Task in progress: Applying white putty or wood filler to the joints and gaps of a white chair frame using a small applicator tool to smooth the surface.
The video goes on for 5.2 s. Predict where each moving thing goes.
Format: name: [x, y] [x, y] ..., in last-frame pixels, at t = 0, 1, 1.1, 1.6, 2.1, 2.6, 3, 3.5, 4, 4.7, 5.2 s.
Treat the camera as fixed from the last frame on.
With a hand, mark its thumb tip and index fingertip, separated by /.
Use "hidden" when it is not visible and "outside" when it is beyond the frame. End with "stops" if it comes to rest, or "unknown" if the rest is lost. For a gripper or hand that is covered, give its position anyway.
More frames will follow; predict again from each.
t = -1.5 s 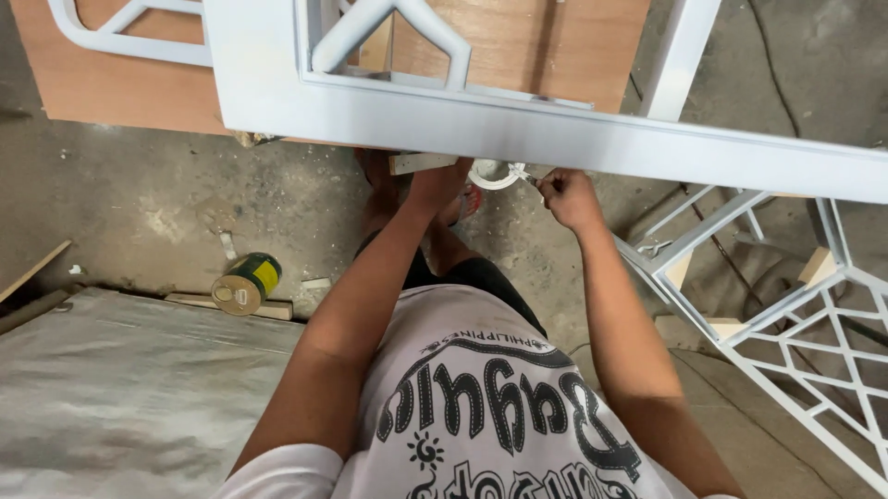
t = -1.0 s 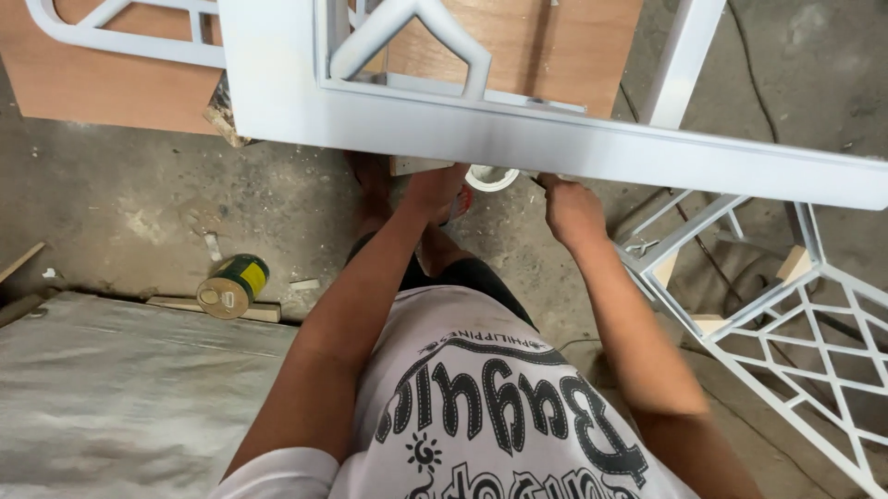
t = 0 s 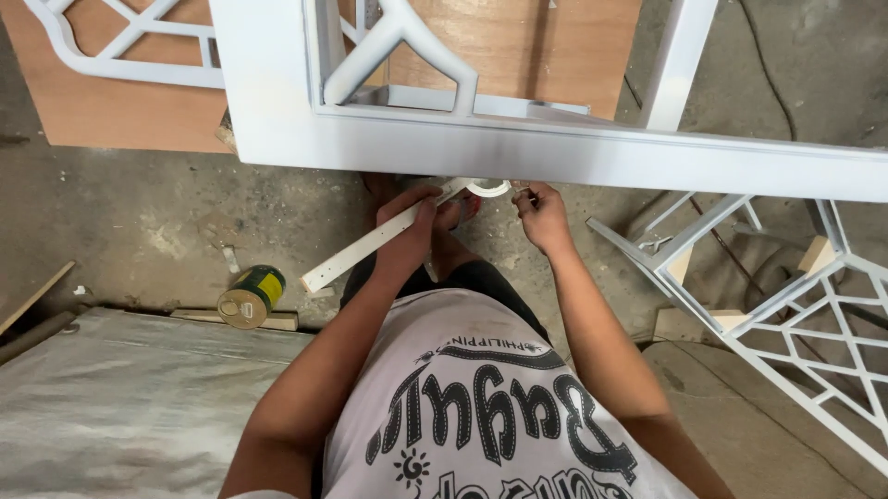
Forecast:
small metal putty applicator with dark handle: [523, 194] [529, 223] [540, 227] [725, 259] [544, 75] [487, 66] [509, 72] [489, 81] [447, 55] [417, 74] [449, 87]
flat wooden stirring stick: [377, 238] [455, 164] stops
left hand: [430, 196]/[441, 188] [471, 202]/[447, 150] [426, 227]/[413, 198] [217, 171]/[185, 126] outside outside outside outside [229, 12]/outside outside outside
right hand: [518, 192]/[513, 193] [536, 221]/[525, 225] [556, 239]/[543, 234] [752, 296]/[736, 267] [615, 101]/[566, 77] [547, 74]/[499, 77] [584, 83]/[521, 57] [549, 102]/[496, 78] [502, 77]/[448, 48] [392, 76]/[411, 130] [441, 81]/[447, 134]

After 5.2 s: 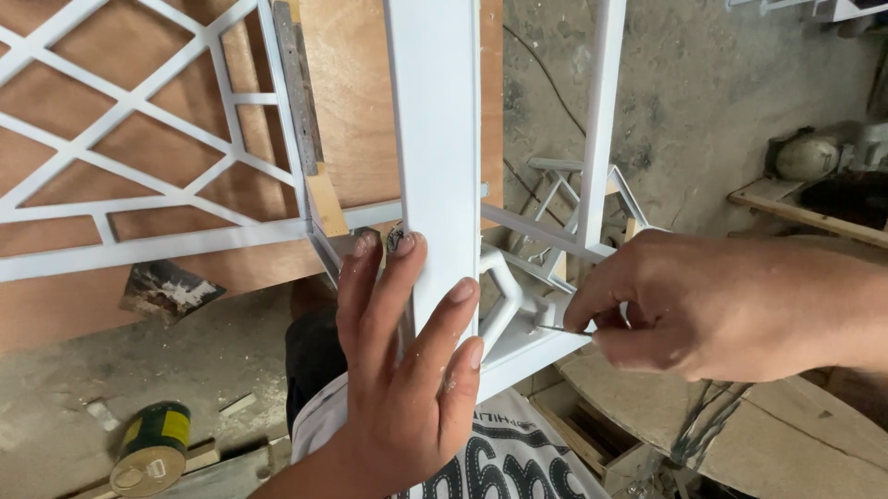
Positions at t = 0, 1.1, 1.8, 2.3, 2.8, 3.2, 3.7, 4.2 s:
small metal putty applicator with dark handle: [574, 333] [567, 326] [595, 334] [590, 227] [537, 250] [507, 255] [569, 274] [514, 265]
left hand: [464, 345]/[464, 289] [459, 346]/[462, 291] [456, 345]/[425, 294] [442, 337]/[387, 264] [458, 350]/[367, 268] [460, 351]/[372, 271] [446, 342]/[361, 281] [445, 343]/[365, 295]
right hand: [589, 344]/[574, 357] [566, 343]/[578, 362] [619, 348]/[583, 358] [646, 230]/[597, 222] [594, 211]/[615, 224] [529, 247]/[594, 214] [580, 261]/[657, 282] [561, 236]/[625, 276]

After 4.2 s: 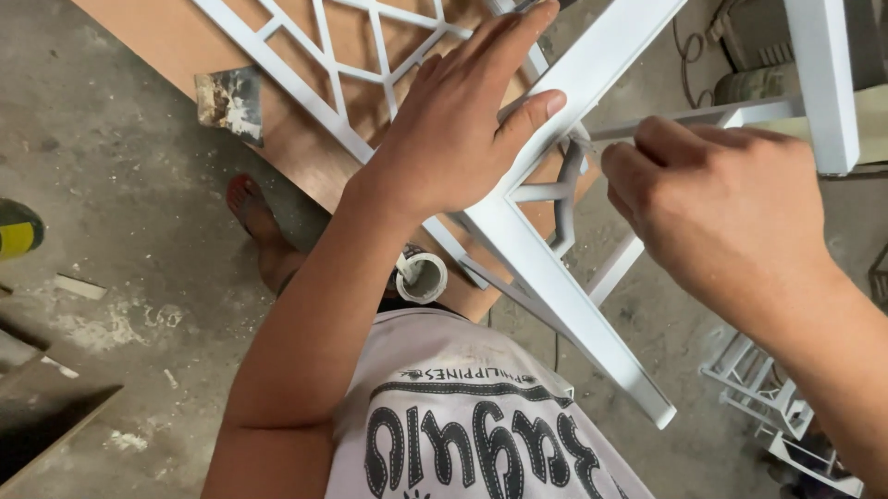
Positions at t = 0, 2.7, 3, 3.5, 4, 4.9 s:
small metal putty applicator with dark handle: [594, 147] [603, 153] [603, 164] [592, 157] [591, 151] [617, 131]
left hand: [554, 94]/[553, 10] [566, 90]/[559, 53] [561, 93]/[563, 38] unknown
right hand: [640, 146]/[668, 194] [641, 155]/[665, 181] [642, 156]/[661, 205] [654, 164]/[663, 209] [636, 157]/[657, 200] [628, 151]/[625, 137]

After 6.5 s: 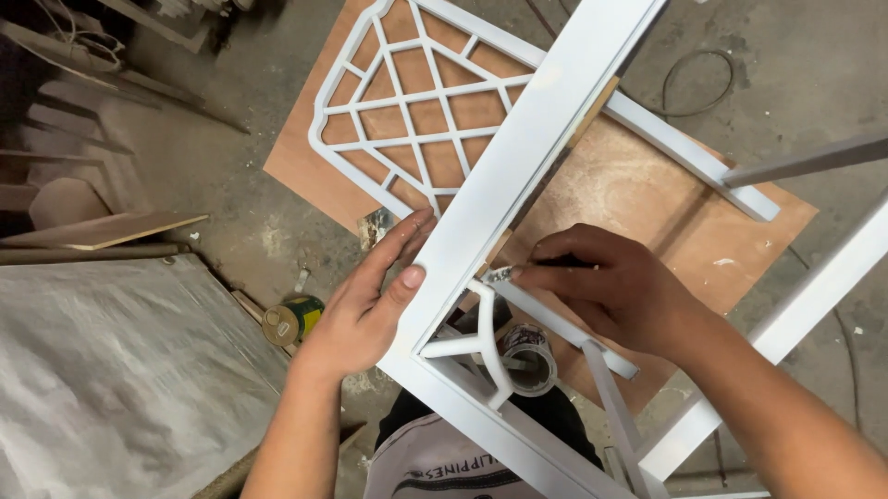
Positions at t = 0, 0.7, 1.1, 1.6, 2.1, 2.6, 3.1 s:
small metal putty applicator with dark handle: [513, 272] [506, 266] [502, 268] [498, 285] [492, 285] [501, 277] [500, 266]
right hand: [549, 278]/[519, 277] [543, 275]/[508, 276] [544, 275]/[506, 275] [527, 298]/[514, 292] [556, 282]/[503, 283] [534, 291]/[502, 284] [537, 278]/[494, 275]

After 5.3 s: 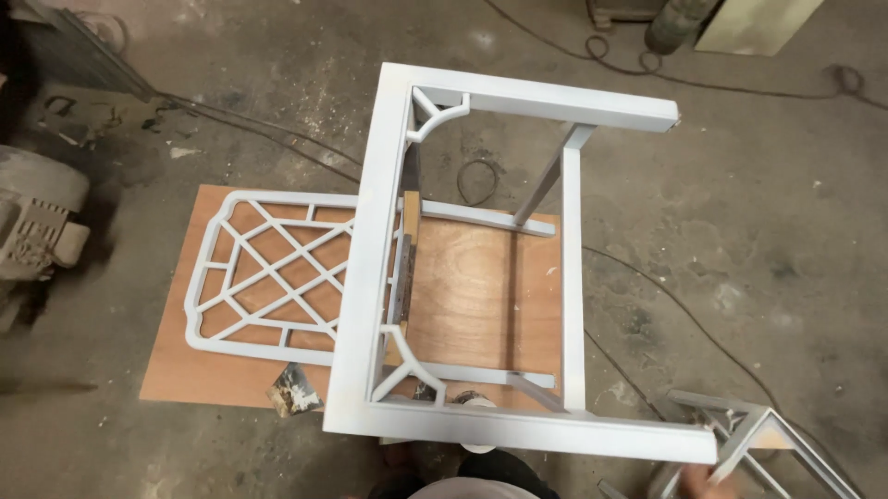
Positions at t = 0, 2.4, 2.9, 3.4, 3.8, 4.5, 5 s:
flat wooden stirring stick: hidden [444, 426] [423, 430] [402, 433] [408, 429] [453, 490] outside

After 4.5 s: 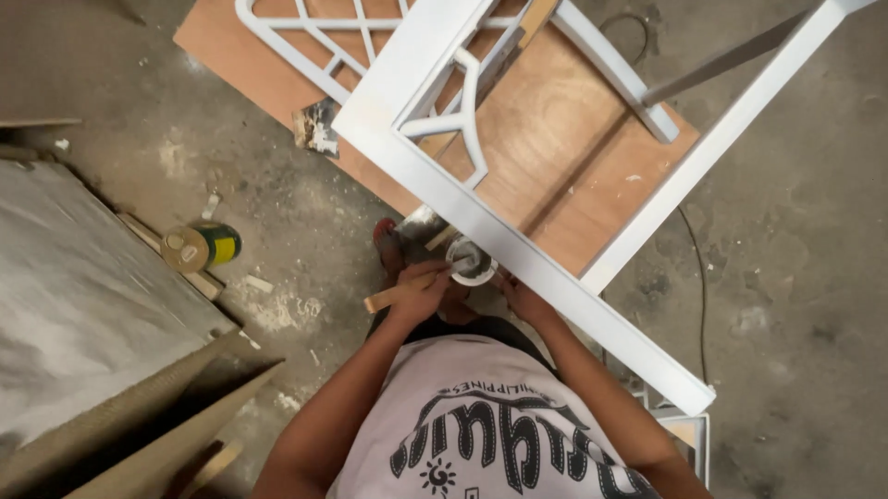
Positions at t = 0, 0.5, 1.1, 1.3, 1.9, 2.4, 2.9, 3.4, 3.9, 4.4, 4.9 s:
small metal putty applicator with dark handle: [499, 274] [491, 268] [484, 272] [478, 274] [483, 233] [495, 139] [434, 119] [425, 116] [419, 112] [432, 115] [423, 122]
flat wooden stirring stick: [411, 287] [381, 331] [393, 324] [397, 312] [407, 274] stops
left hand: [444, 268]/[450, 262] [418, 303]/[427, 289] [426, 297]/[432, 284] [430, 288]/[437, 275] [394, 272]/[389, 254] [308, 121]/[326, 82] [330, 118]/[366, 70] stops
right hand: [498, 272]/[502, 272] [491, 265]/[496, 265] [489, 276]/[485, 270] [486, 279]/[483, 275] unknown

